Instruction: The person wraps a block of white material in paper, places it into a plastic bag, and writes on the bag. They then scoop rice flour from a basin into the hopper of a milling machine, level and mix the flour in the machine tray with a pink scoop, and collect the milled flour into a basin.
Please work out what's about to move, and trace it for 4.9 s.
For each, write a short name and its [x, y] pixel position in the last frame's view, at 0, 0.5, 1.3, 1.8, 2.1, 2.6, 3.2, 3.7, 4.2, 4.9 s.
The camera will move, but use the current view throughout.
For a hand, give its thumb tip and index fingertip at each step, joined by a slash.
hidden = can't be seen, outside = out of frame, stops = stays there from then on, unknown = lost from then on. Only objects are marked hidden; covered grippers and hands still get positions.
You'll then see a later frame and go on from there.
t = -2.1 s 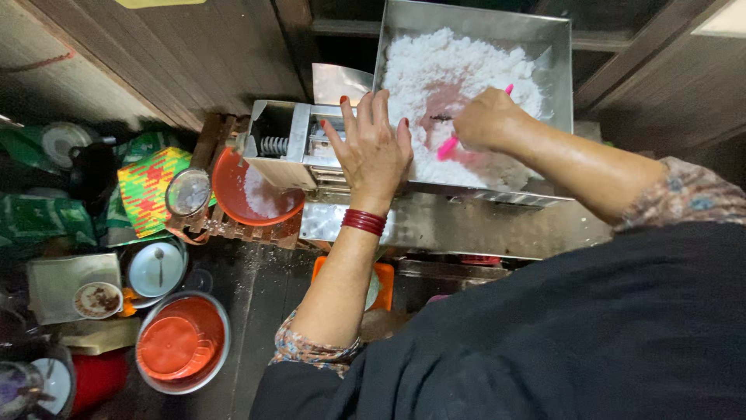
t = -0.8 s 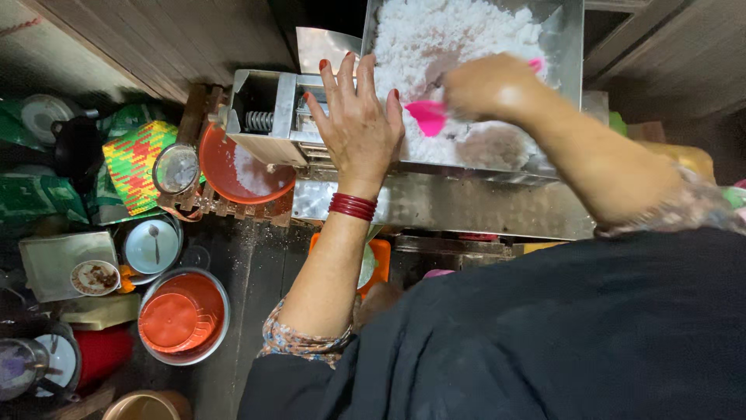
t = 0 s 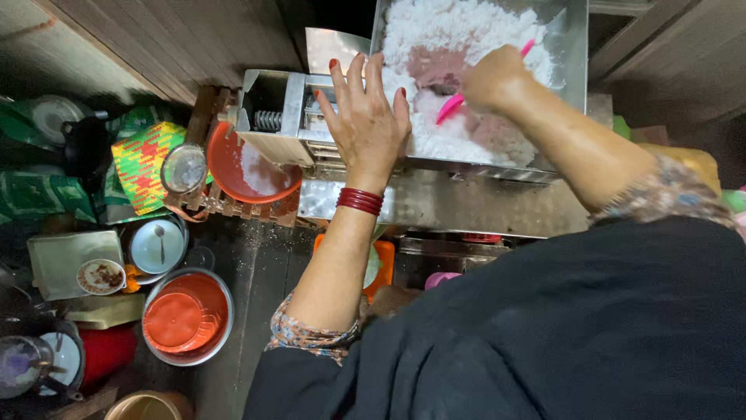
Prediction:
pink plastic scoop: [469, 93] [473, 106] [497, 108] [480, 96] [455, 116] [456, 100] [468, 105] [452, 109] [468, 112] [481, 86]
right hand: [470, 99]/[478, 97] [481, 104]/[480, 101] [501, 119]/[506, 115] [482, 105]/[488, 110] [452, 126]/[458, 125] [441, 116]/[459, 111] [469, 122]/[471, 118] [453, 121]/[455, 118] [469, 124]/[470, 120] [480, 98]/[485, 96]

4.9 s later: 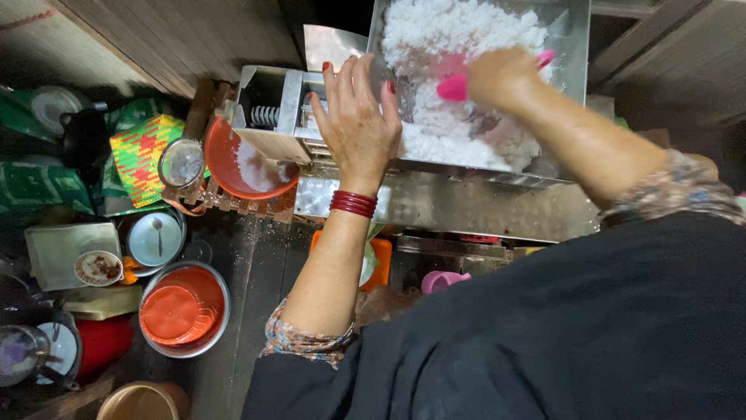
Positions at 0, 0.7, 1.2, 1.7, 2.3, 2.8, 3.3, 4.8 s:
pink plastic scoop: [480, 78] [482, 103] [474, 100] [486, 131] [449, 131] [599, 130] [481, 111] [473, 96]
right hand: [479, 90]/[484, 89] [480, 105]/[481, 102] [488, 108]/[491, 110] [496, 144]/[503, 142] [458, 138]/[460, 139] [610, 151]/[611, 146] [487, 112]/[495, 113] [468, 119]/[477, 115]

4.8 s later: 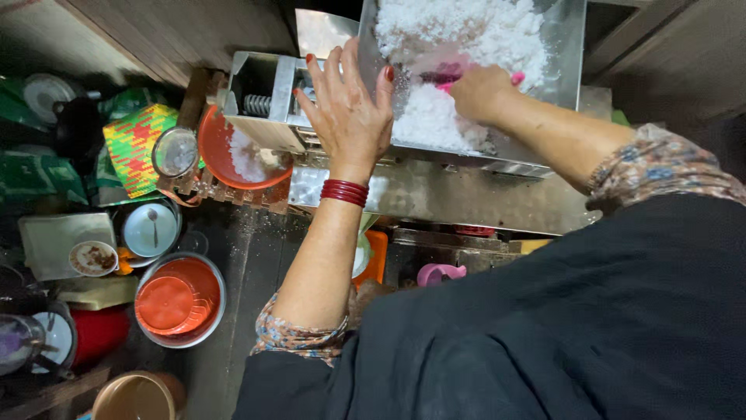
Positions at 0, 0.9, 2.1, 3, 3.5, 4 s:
pink plastic scoop: [469, 83] [471, 79] [466, 77] [456, 112] [465, 86] outside
left hand: [388, 71]/[350, 37] [385, 80]/[350, 41] [385, 86]/[353, 47] [383, 90]/[353, 52] [378, 82]/[345, 41] [372, 82]/[342, 41]
right hand: [463, 107]/[473, 103] [470, 85]/[475, 86] [468, 96]/[475, 99] [456, 114]/[464, 114] [465, 107]/[467, 100] [433, 7]/[436, 2]

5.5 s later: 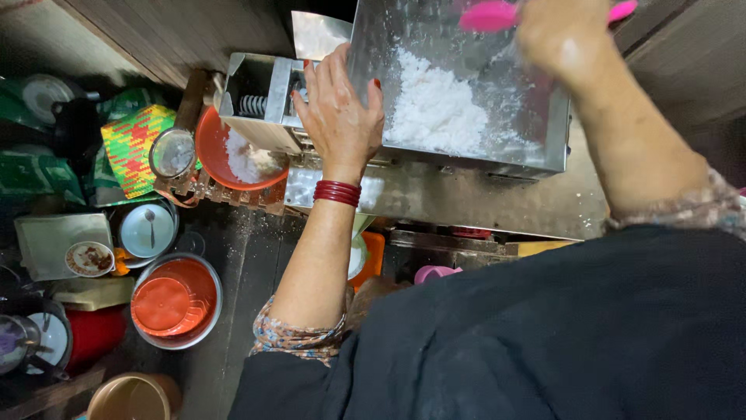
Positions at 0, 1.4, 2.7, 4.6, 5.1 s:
pink plastic scoop: [534, 14] [492, 37] hidden [587, 125] [588, 137]
left hand: [372, 84]/[342, 45] [383, 75]/[350, 36] [267, 181]/[259, 189] unknown
right hand: [534, 48]/[537, 51] [515, 60]/[488, 42] unknown

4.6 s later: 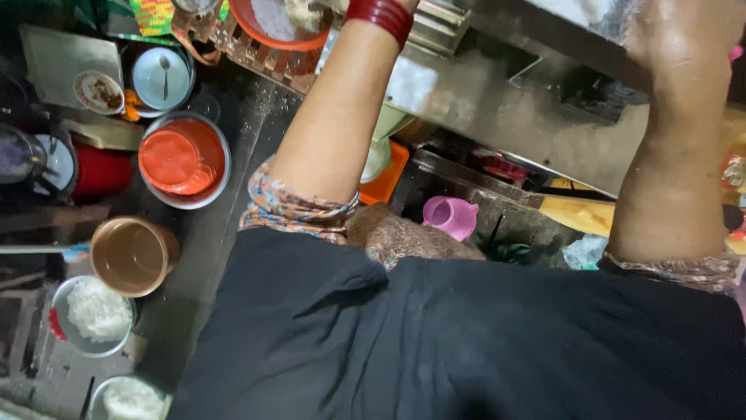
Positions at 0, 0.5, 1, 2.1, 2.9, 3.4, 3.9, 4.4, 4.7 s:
pink plastic scoop: [733, 52] [729, 68] [724, 85] [599, 26] outside outside outside outside [556, 2]

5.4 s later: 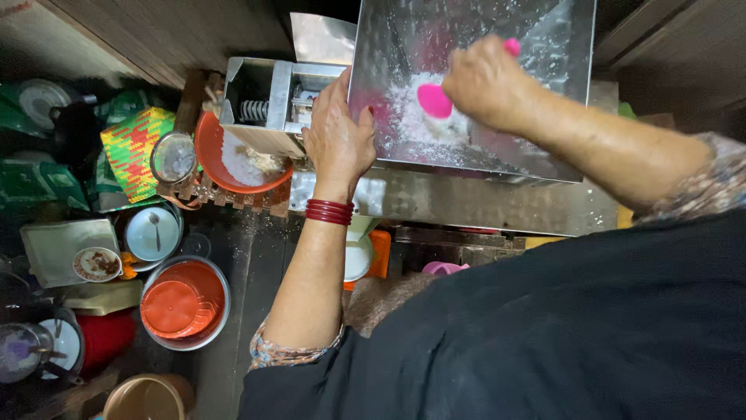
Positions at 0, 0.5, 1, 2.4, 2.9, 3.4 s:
pink plastic scoop: [457, 84] [466, 65] [466, 63] hidden [295, 239] [265, 182]
left hand: [367, 115]/[346, 70] [369, 115]/[345, 69] [369, 114]/[345, 69] [273, 311]/[273, 294] [242, 301]/[242, 284] [217, 247]/[210, 222]
right hand: [472, 91]/[481, 90] [475, 58]/[488, 55] [467, 60]/[478, 58] [453, 234]/[454, 240] [290, 241]/[285, 227] [260, 161]/[254, 164]

